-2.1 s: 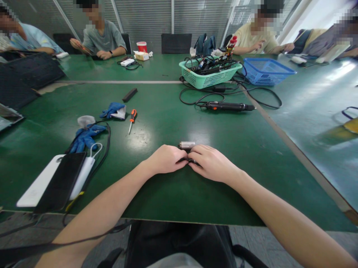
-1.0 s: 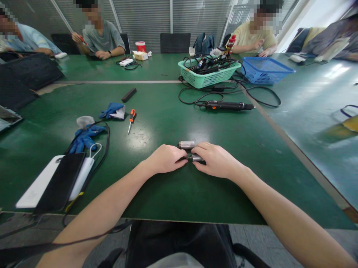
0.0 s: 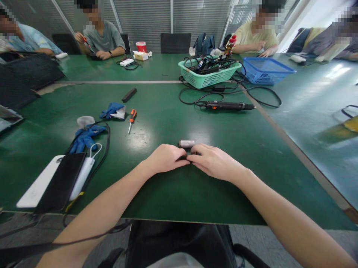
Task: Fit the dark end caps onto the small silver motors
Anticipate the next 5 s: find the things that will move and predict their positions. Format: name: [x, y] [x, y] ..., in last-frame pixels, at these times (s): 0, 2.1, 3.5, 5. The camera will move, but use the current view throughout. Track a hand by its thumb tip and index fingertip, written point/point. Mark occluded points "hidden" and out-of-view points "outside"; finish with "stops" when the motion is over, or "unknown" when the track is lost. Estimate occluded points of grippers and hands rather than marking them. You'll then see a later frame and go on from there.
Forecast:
left hand: [188, 162]/[183, 159] [183, 153]/[179, 154] [181, 150]/[181, 144] [183, 152]/[183, 145]

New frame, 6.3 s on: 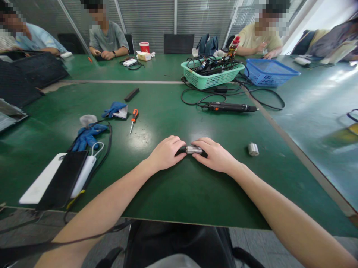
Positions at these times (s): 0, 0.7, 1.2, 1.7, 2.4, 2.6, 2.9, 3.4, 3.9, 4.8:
short silver motor with dark cap: [253, 150] [236, 145] [232, 145] [260, 132] [262, 133] [259, 132] [216, 136] [209, 142] stops
right hand: [195, 155]/[190, 146] [236, 136]/[243, 139] [228, 137]/[239, 149] [251, 135]/[256, 139] [259, 136]/[265, 136] [252, 134]/[257, 136] [214, 140]/[214, 134] [206, 148]/[204, 141] stops

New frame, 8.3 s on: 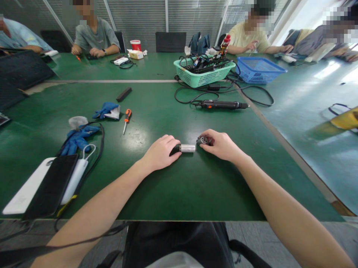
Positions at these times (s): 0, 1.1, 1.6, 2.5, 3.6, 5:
short silver motor with dark cap: [204, 141] [207, 144] [207, 143] [207, 144] [192, 158] [191, 157]
left hand: [180, 153]/[180, 147] [180, 153]/[180, 147] [180, 153]/[180, 147] [180, 153]/[180, 147] [182, 149]/[182, 144] [183, 158]/[181, 157]
right hand: [202, 146]/[201, 140] [206, 148]/[202, 141] [205, 148]/[202, 139] [206, 148]/[203, 142] [191, 162]/[188, 158] [190, 160]/[186, 156]

